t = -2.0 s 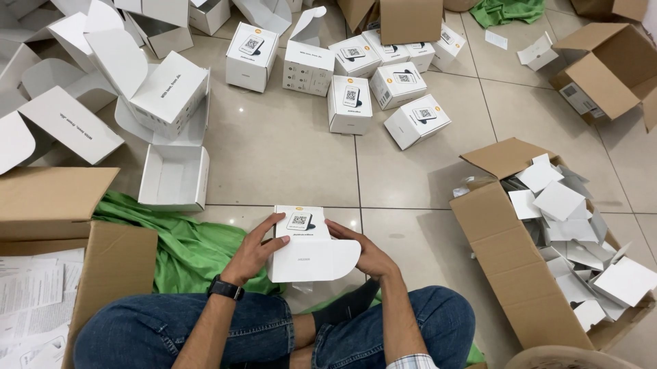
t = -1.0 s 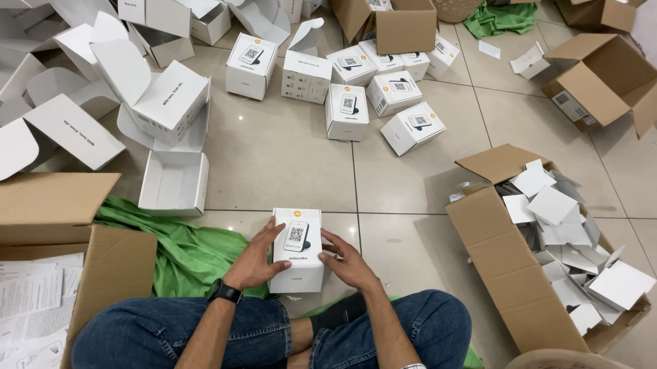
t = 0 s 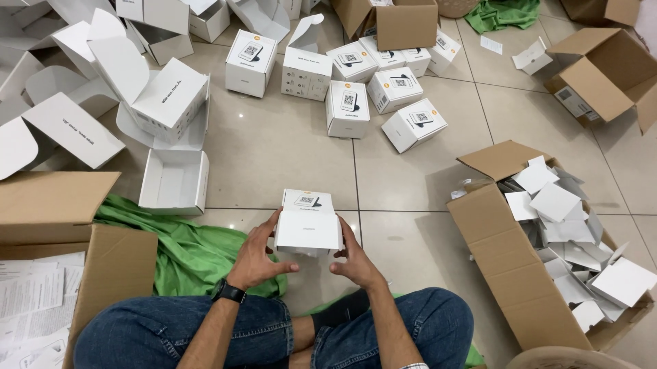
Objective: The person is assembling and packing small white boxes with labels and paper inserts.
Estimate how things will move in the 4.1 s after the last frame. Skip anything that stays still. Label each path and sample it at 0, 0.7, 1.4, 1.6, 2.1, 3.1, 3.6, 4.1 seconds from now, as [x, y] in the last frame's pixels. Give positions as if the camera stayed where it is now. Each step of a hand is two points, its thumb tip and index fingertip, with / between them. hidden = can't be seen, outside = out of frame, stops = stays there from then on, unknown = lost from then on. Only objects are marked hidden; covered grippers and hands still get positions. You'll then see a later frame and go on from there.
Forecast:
white printed product box: [307, 222] [311, 238] [311, 243] [311, 241] [312, 240] stops
left hand: [301, 265]/[280, 206] [281, 247]/[285, 215] [289, 244]/[282, 226] [291, 244]/[281, 226] [289, 240]/[281, 222] [284, 237]/[282, 232] [285, 238]/[283, 229] [289, 238]/[285, 220]
right hand: [325, 269]/[336, 216] [328, 246]/[332, 222] [324, 244]/[335, 231] [327, 244]/[335, 237] [332, 253]/[342, 255] [338, 238]/[343, 244] [347, 230]/[344, 213] [349, 231]/[342, 211]

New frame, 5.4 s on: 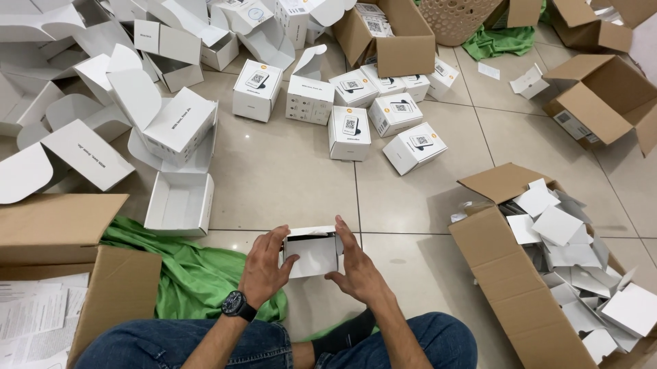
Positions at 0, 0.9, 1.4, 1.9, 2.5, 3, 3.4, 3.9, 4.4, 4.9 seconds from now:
white printed product box: [310, 251] [310, 253] [311, 252] [313, 244] [304, 237] [309, 243] [307, 217] [280, 123] stops
white box with open lid: [179, 202] [179, 202] [179, 202] [179, 202] [179, 202] [179, 202] [179, 202] [179, 202] [179, 202] [193, 182]
left hand: [295, 259]/[286, 230] [287, 269]/[289, 245] [286, 269]/[293, 243] [295, 269]/[295, 233] [287, 275]/[277, 237] [288, 260]/[283, 244] [288, 242]/[276, 226] [287, 240]/[275, 223] [248, 213]/[214, 197] [203, 195]/[192, 204]
right hand: [327, 277]/[337, 224] [319, 277]/[333, 249] [323, 273]/[333, 251] [322, 267]/[336, 243] [317, 279]/[325, 239] [314, 268]/[338, 236] [310, 236]/[334, 217] [281, 188]/[290, 165] [289, 276]/[297, 246] [290, 282]/[298, 254]

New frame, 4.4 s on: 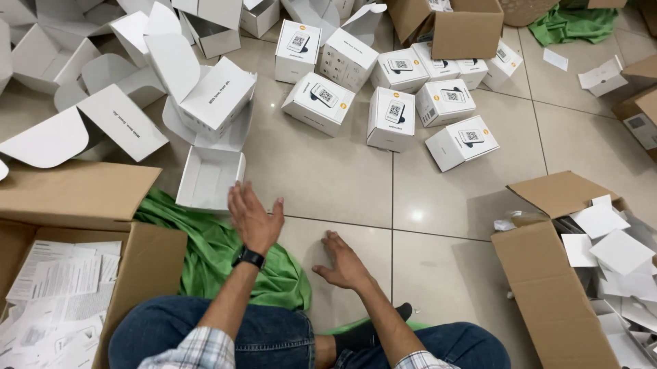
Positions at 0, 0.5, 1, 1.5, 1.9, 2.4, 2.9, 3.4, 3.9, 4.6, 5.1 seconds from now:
white box with open lid: [210, 177] [228, 165] [322, 237] [344, 245] [348, 247] [350, 248] [346, 238] stops
paper leaflets with QR code: hidden hidden hidden hidden hidden hidden hidden hidden [85, 289] [101, 272] [132, 277]
left hand: [280, 202]/[248, 182] [238, 181]/[226, 189] [334, 283]/[325, 280] [345, 300]/[343, 282] [329, 283]/[331, 261] [339, 291]/[325, 252] [249, 305]/[231, 278] [54, 345]/[40, 336] [118, 282]/[94, 284] [56, 302]/[72, 297] [64, 322]/[61, 312]
right hand: [315, 269]/[325, 239] [316, 276]/[326, 248] [363, 251]/[362, 235] [361, 260]/[380, 235] [366, 271]/[374, 239] [364, 266]/[371, 245] [321, 276]/[322, 265] [180, 303]/[170, 297] [223, 272]/[215, 266] [149, 290]/[145, 246] [156, 273]/[155, 266]

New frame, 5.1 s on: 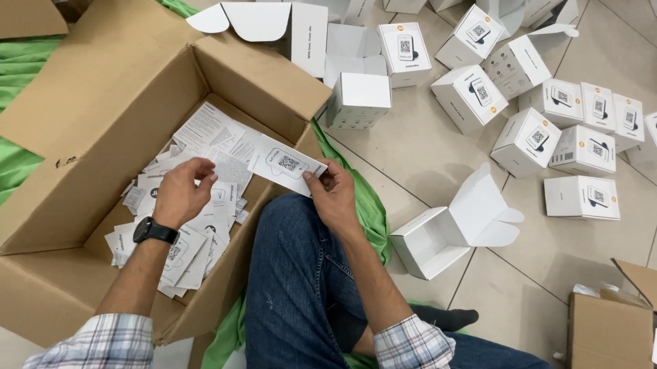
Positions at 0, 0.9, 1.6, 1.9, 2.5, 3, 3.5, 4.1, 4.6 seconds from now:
white box with open lid: [438, 235] [438, 235] [438, 235] [438, 235] [438, 235] [438, 235] [439, 248] [437, 254] [449, 258]
paper leaflets with QR code: [286, 166] [282, 176] [282, 173] [278, 175] [293, 172] [341, 189] [425, 238] [414, 263] [417, 262]
left hand: [213, 170]/[212, 161] [207, 159]/[201, 152] [144, 181]/[150, 170] [164, 194]/[161, 180] [176, 183]/[171, 177] [332, 193]/[329, 184] [419, 233]/[422, 212] [409, 254]/[405, 249] [410, 254]/[411, 241]
right hand: [306, 173]/[305, 167] [308, 172]/[309, 166] [300, 170]/[301, 163] [295, 172]/[296, 163] [314, 171]/[315, 166] [357, 187]/[358, 179] [439, 267]/[449, 258] [436, 288]/[464, 266] [440, 270]/[441, 258]

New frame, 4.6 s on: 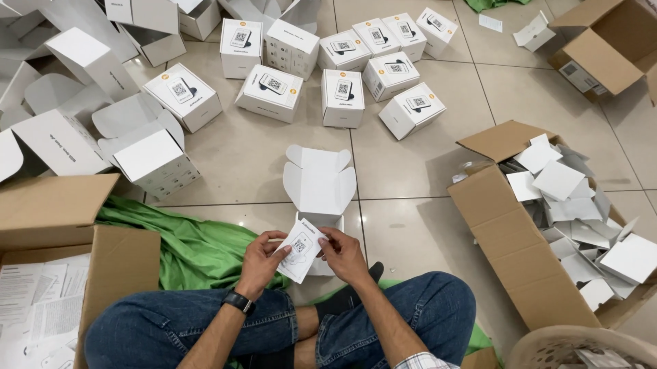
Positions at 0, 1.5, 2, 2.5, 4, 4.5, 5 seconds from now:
paper leaflets with QR code: [300, 249] [311, 238] [313, 244] [310, 247] [312, 237] [316, 242] [317, 244]
left hand: [289, 247]/[286, 236] [298, 255]/[289, 229] [304, 267]/[303, 246] [306, 274]/[305, 247] [304, 286]/[303, 241] [302, 286]/[300, 280] [308, 285]/[297, 279]
right hand: [319, 241]/[317, 230] [315, 247]/[325, 224] [327, 245]/[328, 240] [325, 249]/[324, 245] [311, 267]/[311, 250] [309, 254]/[317, 248] [325, 236]/[330, 224]

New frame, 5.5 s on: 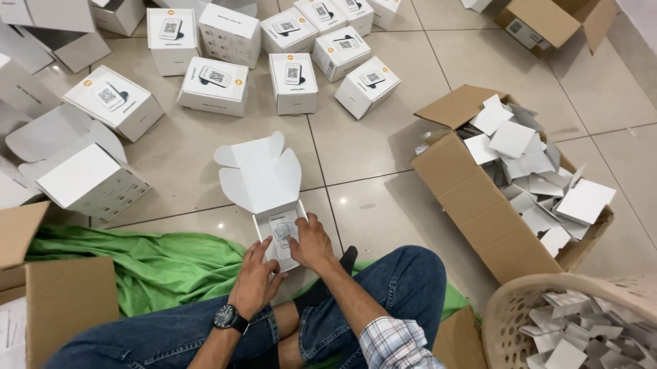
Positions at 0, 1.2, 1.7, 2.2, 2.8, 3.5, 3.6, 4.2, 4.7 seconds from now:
folded white cardboard insert: hidden [536, 337] [536, 322] [319, 238] [283, 222] [278, 233] [276, 230] [267, 234] [271, 233]
left hand: [282, 276]/[276, 272] [490, 301]/[492, 284] [495, 299]/[498, 280] [301, 230]/[291, 206] [288, 251]/[260, 226] [276, 250]/[270, 238] [270, 247]/[254, 224] [249, 257]/[247, 227] [251, 255]/[242, 223]
right hand: [292, 239]/[299, 221] [517, 339]/[550, 345] [560, 347]/[555, 333] [358, 246]/[368, 208] [297, 222]/[295, 190] [286, 230]/[290, 214] [284, 229]/[286, 213] [266, 233]/[263, 217] [268, 226]/[272, 211]

